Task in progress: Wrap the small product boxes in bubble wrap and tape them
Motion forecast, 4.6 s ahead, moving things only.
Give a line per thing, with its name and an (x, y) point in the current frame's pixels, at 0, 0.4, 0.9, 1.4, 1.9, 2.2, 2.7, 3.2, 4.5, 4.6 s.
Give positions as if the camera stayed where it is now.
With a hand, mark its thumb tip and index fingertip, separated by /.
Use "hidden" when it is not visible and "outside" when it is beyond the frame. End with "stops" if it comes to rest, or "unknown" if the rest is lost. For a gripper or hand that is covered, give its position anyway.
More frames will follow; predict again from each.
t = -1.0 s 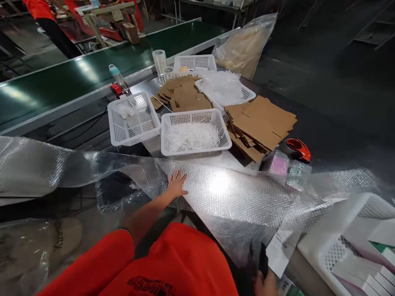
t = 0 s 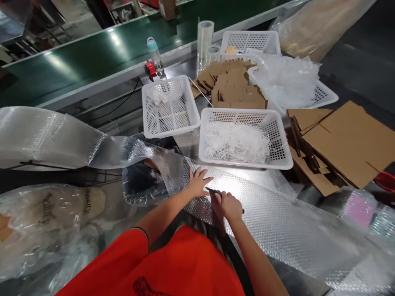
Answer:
black utility knife: (222, 197) (223, 196) (225, 197) (247, 205) (289, 224) (300, 231) (303, 234) (300, 233) (305, 233) (314, 239)
long bubble wrap strip: (216, 193) (216, 193) (216, 193) (216, 193) (218, 203) (219, 203) (205, 193) (195, 189) (199, 188) (198, 188)
left hand: (209, 196)/(213, 178) (208, 195)/(213, 178) (215, 201)/(218, 179) (216, 203)/(217, 178) (211, 202)/(213, 179) (219, 203)/(220, 180) (261, 231)/(260, 201) (237, 220)/(237, 192) (249, 227)/(249, 196) (246, 224)/(246, 195)
right hand: (217, 194)/(222, 197) (216, 192)/(221, 195) (216, 192)/(220, 193) (238, 201)/(242, 201) (278, 220)/(280, 219) (289, 227)/(291, 226) (290, 227)/(291, 227) (289, 226)/(290, 226) (292, 228)/(295, 229) (300, 232)/(303, 233)

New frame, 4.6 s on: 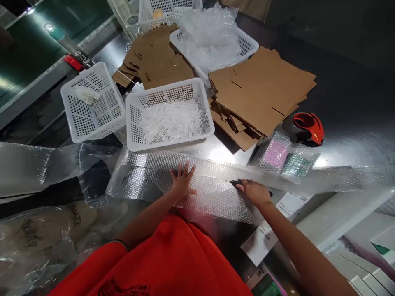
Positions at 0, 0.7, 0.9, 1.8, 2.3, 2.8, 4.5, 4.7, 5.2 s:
black utility knife: (248, 187) (267, 203) (245, 224) (223, 248) stops
long bubble wrap strip: (143, 174) (150, 182) stops
bundle of small green and pink product boxes: (265, 284) (265, 284) (266, 286) outside (266, 285) (271, 295) hidden (223, 198) (217, 197)
left hand: (196, 192)/(194, 167) (200, 193)/(197, 164) (199, 186)/(196, 163) (182, 191)/(187, 179) (182, 192)/(187, 181) (182, 200)/(193, 186) unknown
right hand: (237, 185)/(243, 184) (264, 201)/(265, 209) (244, 217)/(240, 224) (262, 287)/outside (252, 277)/(272, 293) (254, 280)/(269, 294) (252, 200)/(256, 208) (254, 205)/(257, 214) (218, 204)/(218, 209)

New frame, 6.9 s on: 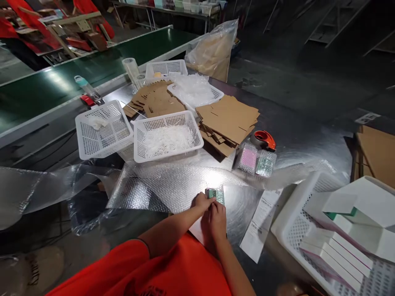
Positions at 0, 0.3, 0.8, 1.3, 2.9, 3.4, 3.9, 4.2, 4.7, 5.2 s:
long bubble wrap strip: (154, 187) (155, 187) (154, 188) (155, 186) (149, 181) (145, 181) (146, 182) (145, 181) (138, 180) (138, 180)
bundle of small green and pink product boxes: (215, 197) (214, 200) (209, 198) (208, 196) (193, 193) (181, 194) (209, 194) (205, 195) (197, 194) (193, 193)
left hand: (214, 198)/(207, 196) (214, 198)/(208, 198) (208, 197)/(200, 195) (201, 198)/(204, 199) (183, 195)/(185, 199) (176, 196)/(174, 195) (209, 200)/(208, 201) (188, 203)/(193, 195) (174, 216)/(182, 199) (168, 216)/(179, 201)
right hand: (210, 209)/(206, 203) (222, 200)/(225, 197) (208, 197)/(217, 195) (204, 196)/(218, 195) (184, 199)/(196, 193) (177, 200)/(194, 191) (204, 200)/(217, 199) (201, 201)/(220, 195) (195, 197)/(213, 192) (189, 198)/(198, 189)

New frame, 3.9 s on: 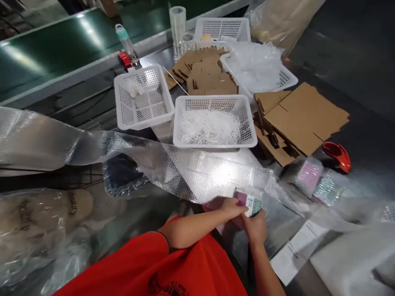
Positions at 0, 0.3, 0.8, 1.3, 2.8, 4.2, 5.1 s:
black utility knife: (255, 256) (255, 256) (255, 256) (255, 256) (232, 232) (264, 263) (264, 263)
bundle of small green and pink product boxes: (248, 203) (243, 202) (235, 199) (229, 196) (231, 199) (231, 199) (228, 196)
left hand: (247, 210)/(245, 210) (222, 204)/(226, 196) (202, 210)/(212, 196) (196, 209)/(209, 198) (197, 194)/(210, 179) (206, 177)/(206, 178) (216, 198)/(215, 194)
right hand: (241, 208)/(255, 209) (238, 207)/(261, 208) (232, 202)/(257, 204) (224, 201)/(236, 194) (230, 239)/(227, 228) (242, 217)/(250, 214) (229, 202)/(233, 195)

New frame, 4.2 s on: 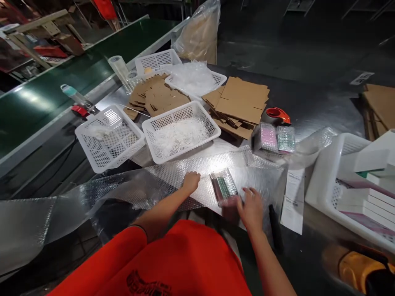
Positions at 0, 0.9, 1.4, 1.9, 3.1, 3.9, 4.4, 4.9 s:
bundle of small green and pink product boxes: (223, 186) (220, 185) (218, 187) (234, 183) (235, 195) (229, 190) (234, 193) (232, 184)
yellow tape dispenser: (365, 274) (365, 274) hidden hidden (321, 273) (241, 206) hidden hidden
left hand: (196, 179)/(197, 180) (213, 193)/(212, 190) (211, 188)/(209, 189) (229, 185)/(229, 182) (228, 197)/(233, 194) (222, 198)/(228, 180) (226, 200)/(231, 179) (223, 190)/(229, 172)
right hand: (238, 196)/(243, 190) (224, 189)/(224, 182) (225, 190)/(223, 182) (228, 190)/(230, 185) (324, 290)/(317, 287) (247, 210)/(240, 218) unknown

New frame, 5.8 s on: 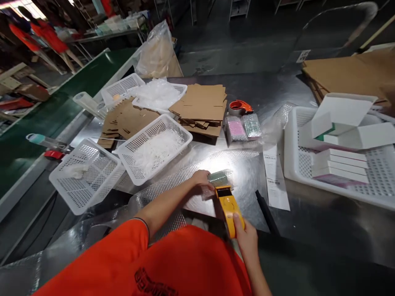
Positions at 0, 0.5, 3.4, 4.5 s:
black utility knife: (267, 212) (267, 212) (267, 212) (271, 203)
long bubble wrap strip: (164, 187) (164, 187) (177, 186) (158, 201)
bundle of small green and pink product boxes: (218, 179) (217, 174) (248, 120) (246, 123)
yellow tape dispenser: (230, 210) (222, 194) hidden hidden
left hand: (212, 189)/(210, 179) (208, 189)/(210, 169) (197, 190)/(194, 191) (194, 201)/(190, 185)
right hand: (233, 210)/(230, 222) (226, 193)/(225, 206) (243, 129)/(245, 119) (270, 206)/(270, 196)

